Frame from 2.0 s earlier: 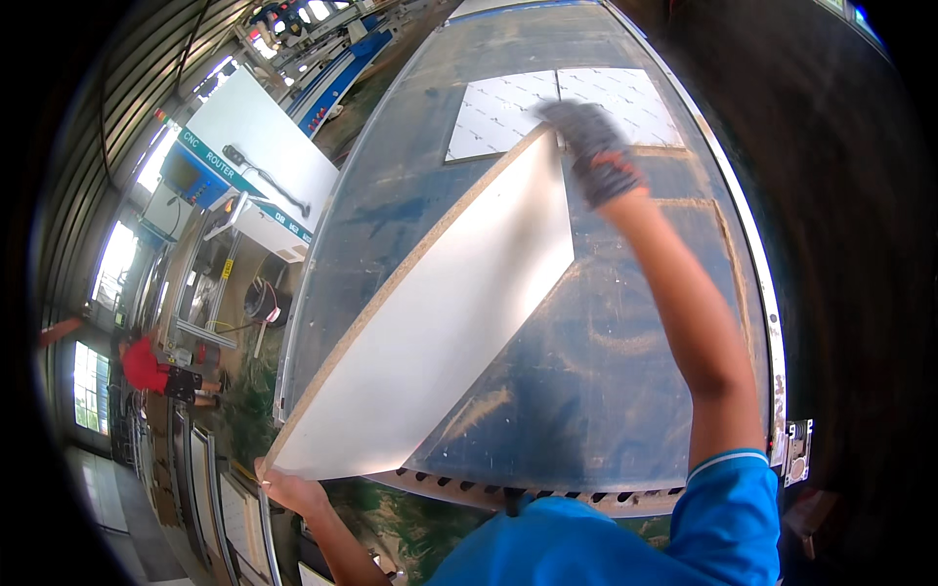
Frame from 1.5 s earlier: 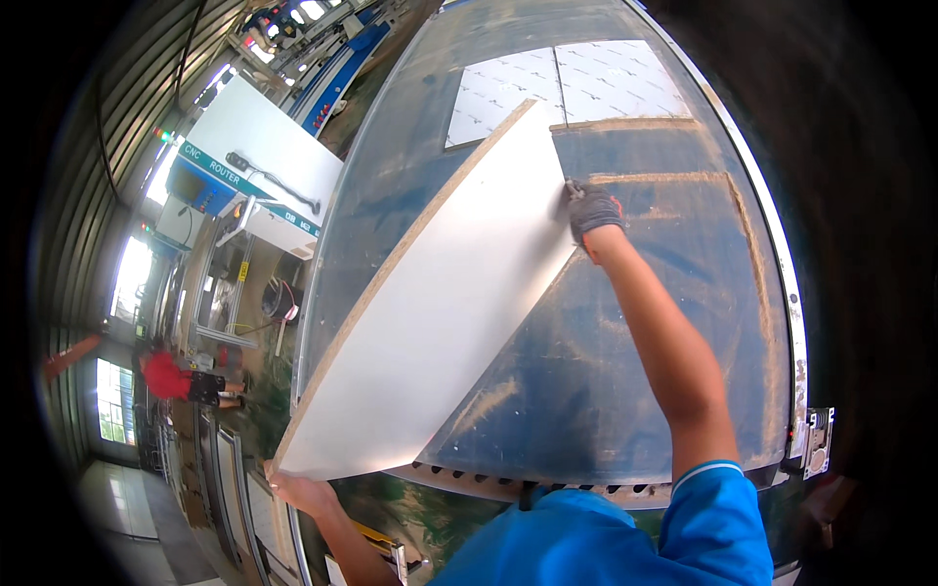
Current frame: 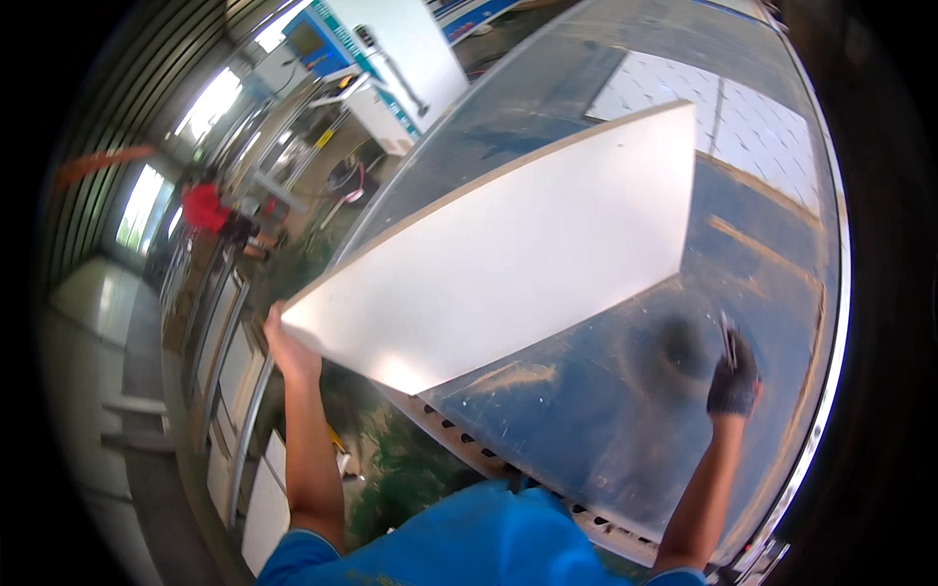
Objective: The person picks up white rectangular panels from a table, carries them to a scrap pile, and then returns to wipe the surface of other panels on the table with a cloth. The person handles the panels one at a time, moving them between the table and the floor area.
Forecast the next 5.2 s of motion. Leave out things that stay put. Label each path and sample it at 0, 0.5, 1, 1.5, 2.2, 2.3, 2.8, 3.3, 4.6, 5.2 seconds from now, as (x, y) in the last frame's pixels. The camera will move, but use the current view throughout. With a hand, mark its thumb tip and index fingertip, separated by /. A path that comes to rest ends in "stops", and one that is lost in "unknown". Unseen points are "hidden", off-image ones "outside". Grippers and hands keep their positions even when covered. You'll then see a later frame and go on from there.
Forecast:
large white laminated panel: (513, 256) (497, 255) (492, 251) (498, 251) (470, 258) (462, 260) (399, 310) (377, 346) (431, 344) (481, 431)
small blue-edged hand scraper: (728, 337) (645, 411) (637, 391) (631, 393) (629, 391) (629, 391) (634, 391) (668, 389) (396, 439) (477, 495)
left hand: (271, 308)/(291, 293) (283, 278)/(300, 271) (296, 265)/(312, 274) (285, 267)/(308, 263) (272, 290)/(297, 281) (268, 297)/(296, 288) (279, 327)/(303, 311) (324, 361)/(319, 340) (287, 381)/(308, 359) (317, 474)/(340, 452)
right hand: (727, 359)/(733, 334) (631, 439)/(646, 408) (604, 435)/(630, 395) (599, 433)/(621, 398) (607, 431)/(632, 399) (605, 428)/(629, 396) (631, 421)/(638, 398) (676, 426)/(690, 395) (410, 476)/(385, 457) (632, 437)/(576, 388)

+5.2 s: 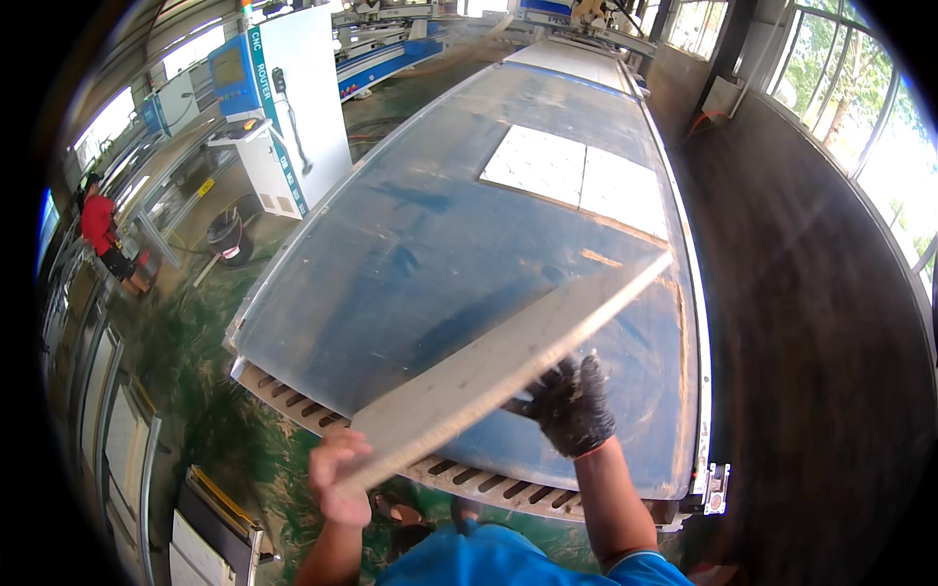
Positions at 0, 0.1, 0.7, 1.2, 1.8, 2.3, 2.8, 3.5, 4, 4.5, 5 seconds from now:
large white laminated panel: (498, 374) (503, 383) (487, 416) (454, 429) (454, 443) (456, 439) (464, 447) (467, 448) (460, 434) (404, 430) (273, 448)
small blue-edged hand scraper: (471, 476) (482, 481) (535, 507) hidden hidden hidden hidden hidden hidden hidden hidden
left hand: (329, 481)/(346, 453) (310, 494)/(326, 459) (379, 461)/(389, 453) (337, 455)/(347, 460) (345, 468)/(350, 476) (351, 473)/(356, 476) (358, 480)/(359, 476) (335, 466)/(345, 466) (337, 472)/(348, 474) (292, 479)/(310, 489) (212, 531)/(233, 533)
right hand: (596, 351)/(542, 342) (567, 358)/(532, 349) (550, 453)/(534, 447) (488, 490)/(483, 486) (336, 428)/(355, 376) (357, 424)/(354, 382) (304, 451)/(316, 414) (604, 373)/(631, 352) (566, 369)/(587, 368) (504, 332)/(525, 336) (300, 335)/(325, 326)

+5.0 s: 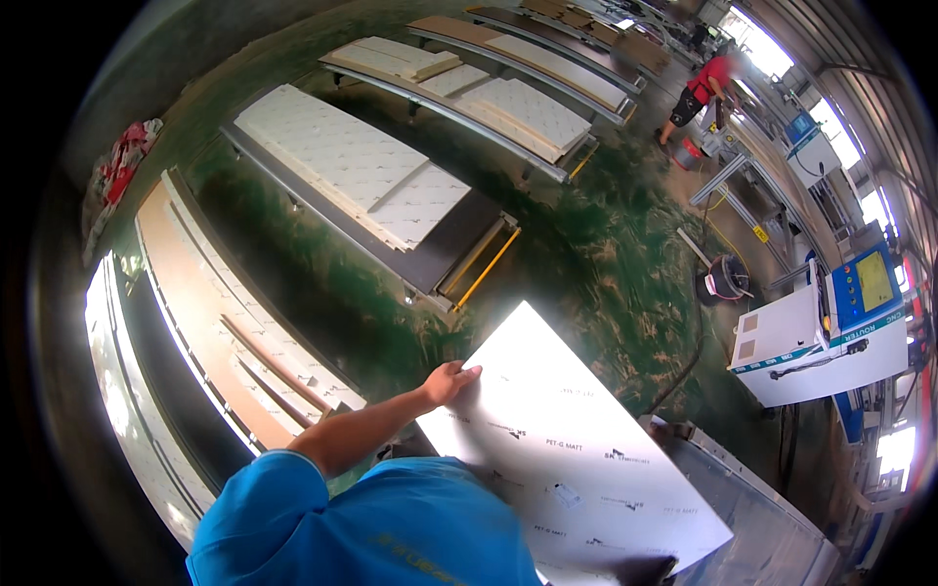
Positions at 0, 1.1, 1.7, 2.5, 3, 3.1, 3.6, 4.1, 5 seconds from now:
large white laminated panel: (564, 461) (624, 252) (641, 197) (539, 135) (523, 125) (533, 128) (533, 128) hidden hidden
left hand: (477, 366)/(470, 378) (541, 190)/(543, 201) (584, 132)/(581, 143) (513, 86)/(502, 90) (495, 86)/(486, 86) (496, 92)/(489, 87) (535, 137)/(530, 141) (612, 156)/(612, 158) (697, 306)/(697, 311)
right hand: (666, 558)/(663, 565) (724, 262)/(725, 267) (717, 215)/(717, 221) (598, 151)/(597, 158) (571, 137)/(579, 149) (571, 138)/(582, 150) (570, 166)/(571, 174) (596, 231)/(587, 242) (534, 260)/(525, 264)

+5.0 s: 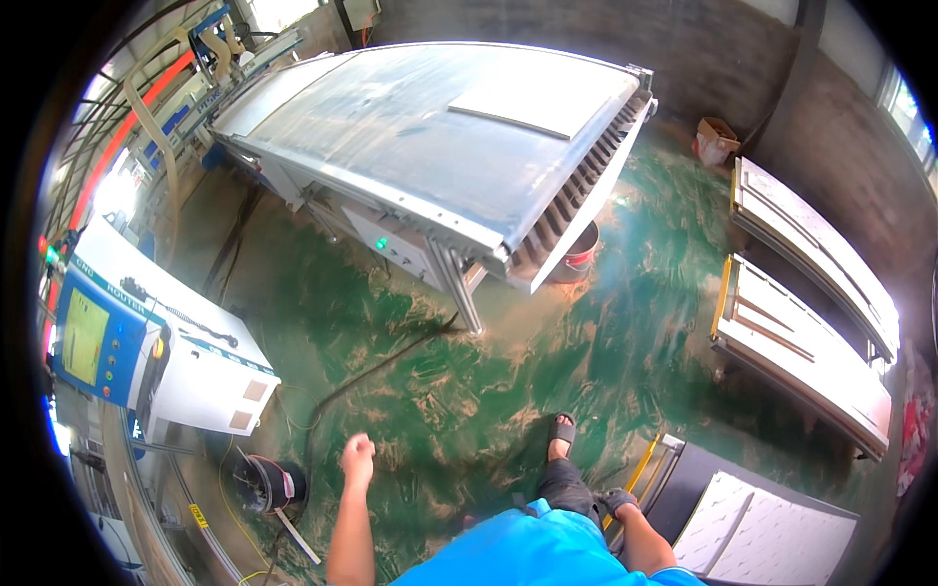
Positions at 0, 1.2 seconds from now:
left hand: (369, 443)/(367, 438) (546, 166)/(539, 164)
right hand: (598, 502)/(602, 497) (594, 111)/(593, 99)

